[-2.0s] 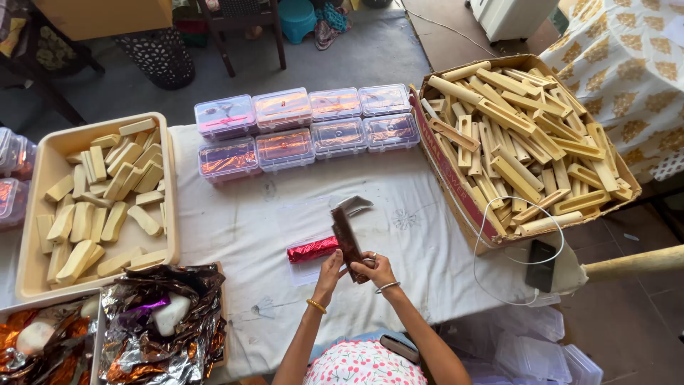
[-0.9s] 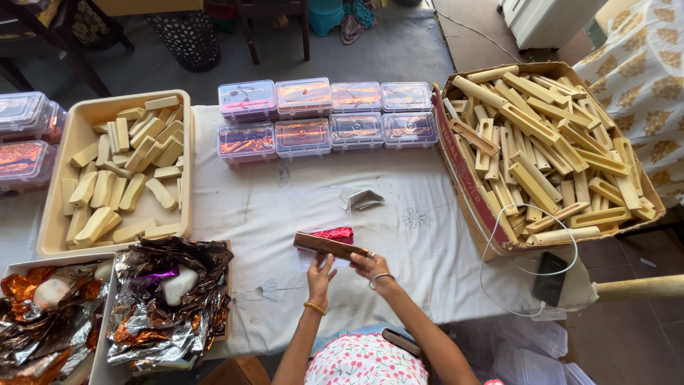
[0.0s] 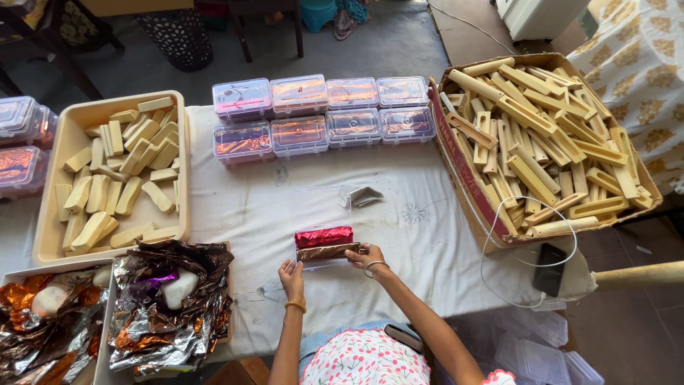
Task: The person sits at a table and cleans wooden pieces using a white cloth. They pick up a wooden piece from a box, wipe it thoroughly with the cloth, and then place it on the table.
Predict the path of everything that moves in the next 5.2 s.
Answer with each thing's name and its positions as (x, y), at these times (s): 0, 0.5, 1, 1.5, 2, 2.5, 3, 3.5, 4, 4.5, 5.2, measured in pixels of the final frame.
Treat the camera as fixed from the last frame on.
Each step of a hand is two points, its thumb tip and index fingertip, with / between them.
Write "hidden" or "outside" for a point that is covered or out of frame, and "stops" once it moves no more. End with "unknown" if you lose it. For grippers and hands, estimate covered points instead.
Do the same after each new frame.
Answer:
right hand: (346, 252)/(350, 249) (350, 250)/(357, 245) (350, 254)/(355, 251) (326, 266)/(321, 244) (326, 265)/(316, 247) (335, 262)/(334, 249) (346, 253)/(347, 242) (349, 256)/(349, 249) (350, 260)/(350, 249) (353, 247)/(356, 238) (349, 249)/(353, 224)

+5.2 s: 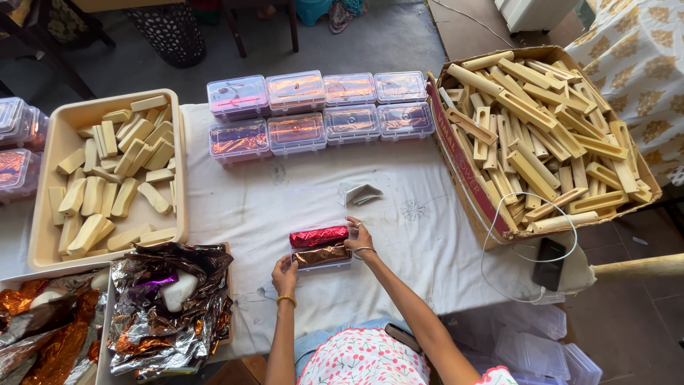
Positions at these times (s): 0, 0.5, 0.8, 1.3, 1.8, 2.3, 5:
clear plastic lidded box: (320, 248) (317, 243) (316, 245) (316, 248) (316, 250) (331, 255) (343, 77)
left hand: (296, 262)/(290, 255) (293, 259)/(288, 255) (288, 261)/(286, 253) (297, 259)/(286, 255) (296, 265)/(284, 252) (318, 266)/(313, 264) (299, 141)/(289, 103)
right hand: (345, 241)/(348, 216) (342, 242)/(346, 219) (339, 257)/(337, 233) (340, 275)/(335, 242) (345, 271)/(340, 245) (349, 261)/(351, 263) unknown

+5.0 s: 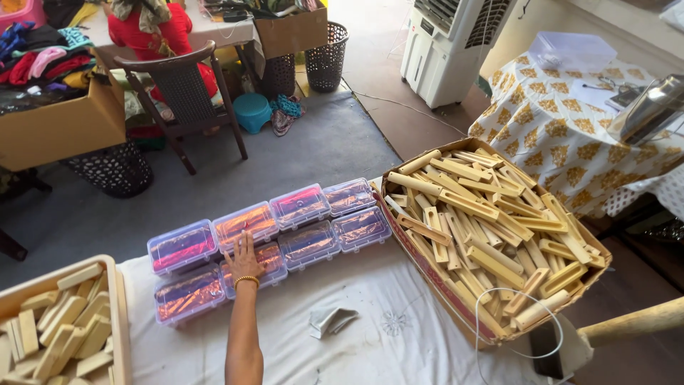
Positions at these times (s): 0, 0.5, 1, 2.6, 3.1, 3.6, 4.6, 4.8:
slotted wooden piece: hidden hidden hidden hidden hidden (548, 283) outside outside
slotted wooden piece: hidden hidden hidden hidden hidden (554, 290) outside (389, 337)
left hand: (264, 265)/(248, 230) (273, 265)/(249, 232) (299, 342)/(278, 327) unknown

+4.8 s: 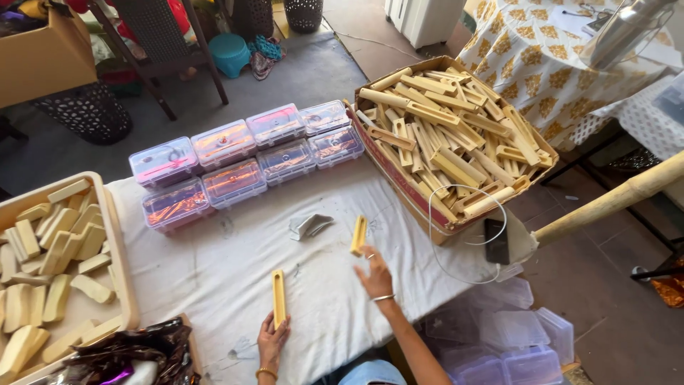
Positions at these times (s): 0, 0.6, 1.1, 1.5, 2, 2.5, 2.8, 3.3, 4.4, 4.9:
slotted wooden piece: (279, 298) (275, 302) (276, 301) (276, 301) (276, 301) (275, 300) (275, 299) (275, 298) (290, 282) (294, 283)
slotted wooden piece: (358, 235) (351, 223) stops
small white cloth: (311, 226) (311, 226) (289, 229) (323, 274) (325, 271) (326, 271) (335, 264) (335, 261) (285, 291) (287, 292)
left hand: (286, 321)/(275, 310) (283, 323)/(273, 314) (281, 323)/(273, 314) (281, 323)/(273, 314) (281, 323)/(273, 314) (281, 323)/(273, 313) (280, 322)/(272, 313) (280, 321)/(272, 312) (284, 304)/(279, 295) (286, 304)/(279, 296)
right hand: (354, 266)/(361, 249) (320, 248)/(321, 228) (300, 232)/(301, 228) (351, 287)/(365, 269) (317, 301)/(317, 295) (328, 279)/(331, 278) (353, 264)/(358, 258) (348, 265)/(353, 262) (287, 308)/(283, 296) (284, 310)/(285, 299)

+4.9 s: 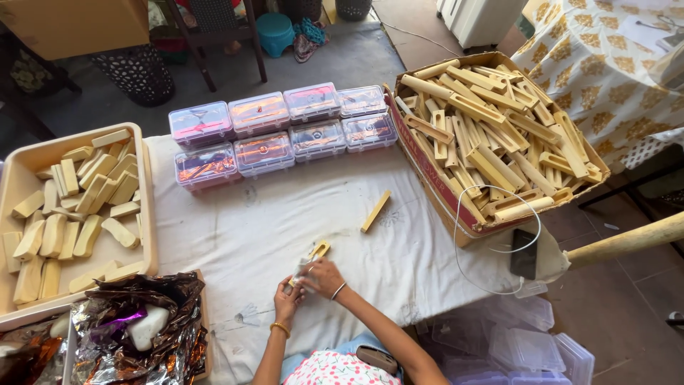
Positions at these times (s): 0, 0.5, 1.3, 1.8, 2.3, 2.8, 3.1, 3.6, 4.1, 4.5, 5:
small white cloth: (302, 271) (316, 263) (318, 261) (322, 254) (301, 272) (300, 275) (304, 271) (311, 267) (319, 260) (306, 273) (298, 280)
right hand: (298, 287)/(301, 276) (309, 275)/(312, 270) (317, 270)/(320, 264) (321, 262)/(324, 254) (303, 288)/(301, 274) (300, 288)/(301, 279) (304, 274)/(310, 271) (312, 268)/(317, 267) (319, 265)/(323, 261) (308, 280)/(310, 271) (308, 282)/(301, 272)

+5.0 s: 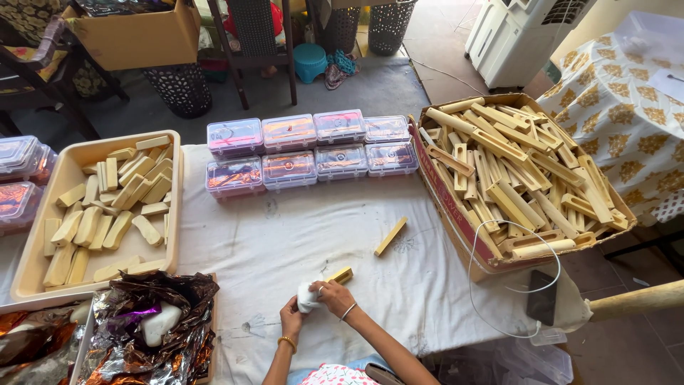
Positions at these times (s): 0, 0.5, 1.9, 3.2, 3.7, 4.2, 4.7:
slotted wooden piece: (329, 284) (326, 285) (324, 290) (329, 290) (328, 294) (326, 300) (337, 284)
small white cloth: (308, 296) (324, 284) (347, 276) (330, 287) (307, 310) (339, 284) (324, 282)
left hand: (307, 305)/(307, 291) (310, 304)/(307, 290) (304, 294)/(313, 289) (300, 299)/(312, 299) (297, 299)/(314, 298) (309, 300)/(319, 302) (321, 283)/(325, 283)
right hand: (317, 299)/(311, 288) (333, 289)/(327, 275) (353, 281)/(343, 265) (328, 292)/(324, 277) (303, 321)/(300, 304) (339, 284)/(337, 277) (326, 286)/(323, 274)

